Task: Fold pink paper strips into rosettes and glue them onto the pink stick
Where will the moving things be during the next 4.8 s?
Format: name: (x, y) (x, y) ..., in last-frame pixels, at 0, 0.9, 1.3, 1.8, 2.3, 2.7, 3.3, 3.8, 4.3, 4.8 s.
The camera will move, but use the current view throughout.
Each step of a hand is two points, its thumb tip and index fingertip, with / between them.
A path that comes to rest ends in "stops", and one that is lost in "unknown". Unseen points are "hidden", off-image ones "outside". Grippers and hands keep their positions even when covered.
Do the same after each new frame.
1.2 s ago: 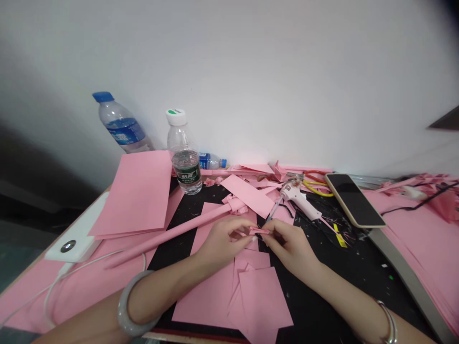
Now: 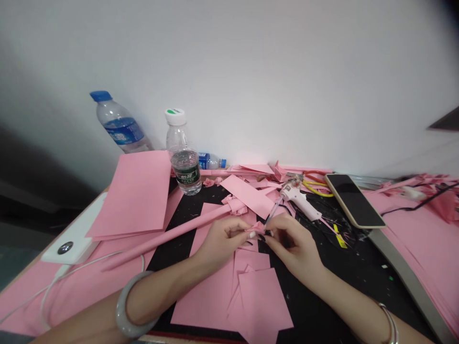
small folded pink paper strip: (258, 228) (257, 230) (253, 229) (250, 228) (245, 224) (246, 224) (254, 238) stops
left hand: (256, 232)/(256, 236) (256, 234)/(263, 240) (255, 229)/(258, 236) (257, 228)/(254, 229) (252, 226)/(252, 221) (253, 224)/(254, 212) (254, 248)/(259, 229) (261, 245)/(254, 229) (255, 239)/(251, 229) (254, 246)/(255, 234)
right hand: (266, 233)/(265, 232) (270, 232)/(258, 233) (272, 236)/(254, 231) (270, 239)/(252, 231) (271, 236)/(248, 223) (271, 235)/(250, 222) (259, 241)/(264, 244) (264, 235)/(271, 249) (260, 235)/(257, 232) (259, 237)/(254, 240)

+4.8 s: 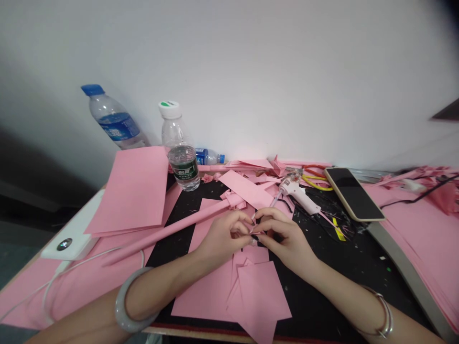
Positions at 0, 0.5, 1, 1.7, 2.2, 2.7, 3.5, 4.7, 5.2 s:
small folded pink paper strip: (255, 232) (254, 230) (253, 225) (258, 226) (256, 241) (253, 228) (255, 232) (259, 249) (258, 253)
left hand: (253, 240)/(253, 228) (259, 238)/(261, 237) (255, 226)/(258, 224) (259, 231)/(256, 233) (262, 252)/(249, 250) (259, 231)/(253, 237) (263, 241)/(256, 250) (266, 257)/(262, 263) (268, 259)/(263, 261)
right hand: (258, 231)/(252, 234) (264, 232)/(254, 234) (266, 234)/(251, 223) (261, 228)/(265, 233) (260, 234)/(262, 246) (265, 229)/(258, 227) (261, 234)/(263, 244) (262, 241)/(268, 246) (259, 243)/(267, 258)

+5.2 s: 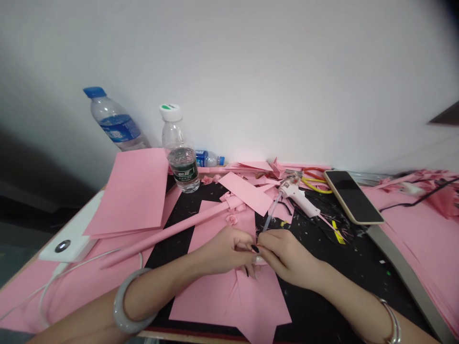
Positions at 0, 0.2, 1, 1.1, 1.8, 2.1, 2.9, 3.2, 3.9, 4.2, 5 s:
small folded pink paper strip: (257, 256) (257, 243) (260, 233) (257, 231) (255, 229) (253, 230) (247, 224) (252, 233) (253, 239) (253, 238) (257, 240)
left hand: (268, 262)/(262, 264) (262, 249)/(253, 257) (258, 250)/(255, 249) (258, 237)/(256, 234) (257, 228)/(264, 235) (255, 228)/(261, 239) (255, 227)/(254, 232) (260, 239)/(259, 252) (262, 250)/(260, 267) (260, 251)/(259, 266) (261, 244)/(258, 259)
right hand: (258, 246)/(266, 261) (265, 233)/(270, 242) (265, 234)/(271, 249) (266, 231)/(269, 248) (266, 229)/(257, 229) (264, 236)/(254, 234) (269, 238)/(249, 224) (263, 234)/(263, 236) (259, 236)/(251, 235) (259, 238)/(257, 247) (266, 236)/(262, 238)

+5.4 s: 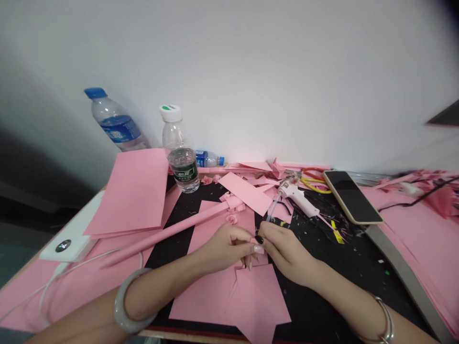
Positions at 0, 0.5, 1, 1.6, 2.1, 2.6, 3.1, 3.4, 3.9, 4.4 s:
small folded pink paper strip: (257, 244) (255, 233) (254, 231) (250, 227) (255, 234) (255, 240) (251, 228) stops
left hand: (263, 248)/(259, 263) (257, 235)/(257, 250) (259, 237)/(260, 254) (256, 227)/(256, 242) (259, 237)/(259, 252) (256, 247)/(260, 252) (250, 229)/(253, 227) (248, 229)/(255, 232) (255, 232)/(257, 234) (251, 226)/(258, 233)
right hand: (262, 238)/(268, 252) (257, 232)/(254, 230) (260, 230)/(260, 239) (263, 236)/(247, 221) (264, 231)/(262, 235) (260, 237)/(266, 250) (262, 231)/(259, 229) (263, 231)/(261, 227) (263, 230)/(257, 231) (265, 228)/(258, 229)

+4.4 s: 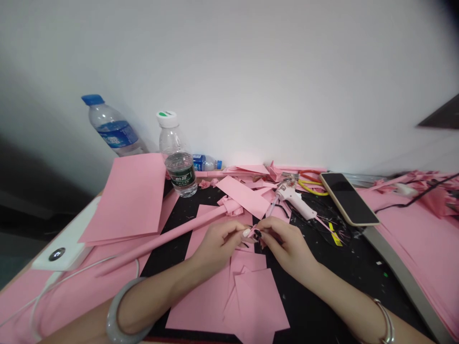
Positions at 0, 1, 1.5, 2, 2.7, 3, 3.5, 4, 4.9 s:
left hand: (249, 230)/(256, 237) (251, 239)/(248, 248) (250, 236)/(241, 235) (250, 234)/(245, 232) (249, 236)/(250, 236) (240, 241)/(251, 235) (249, 239)/(249, 230) (243, 244)/(247, 238) (246, 250)/(250, 238)
right hand: (263, 232)/(255, 233) (260, 234)/(252, 240) (260, 234)/(256, 243) (261, 231)/(257, 231) (260, 234)/(259, 241) (260, 233)/(258, 239) (260, 236)/(257, 241) (259, 243)/(261, 253) (260, 250)/(264, 259)

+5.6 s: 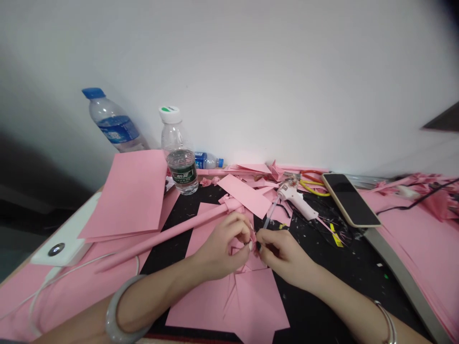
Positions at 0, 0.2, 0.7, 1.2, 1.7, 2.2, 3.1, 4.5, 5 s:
left hand: (247, 245)/(248, 247) (246, 243)/(251, 251) (248, 246)/(250, 251) (247, 247)/(250, 252) (246, 246)/(250, 249) (242, 245)/(243, 253) (247, 249)/(243, 257) (263, 256)/(243, 260) (255, 234)/(247, 251)
right hand: (265, 250)/(269, 257) (265, 247)/(271, 255) (263, 252)/(269, 257) (262, 253)/(269, 259) (261, 252)/(263, 258) (263, 251)/(269, 257) (259, 249)/(262, 257) (252, 247)/(271, 264) (259, 238)/(256, 248)

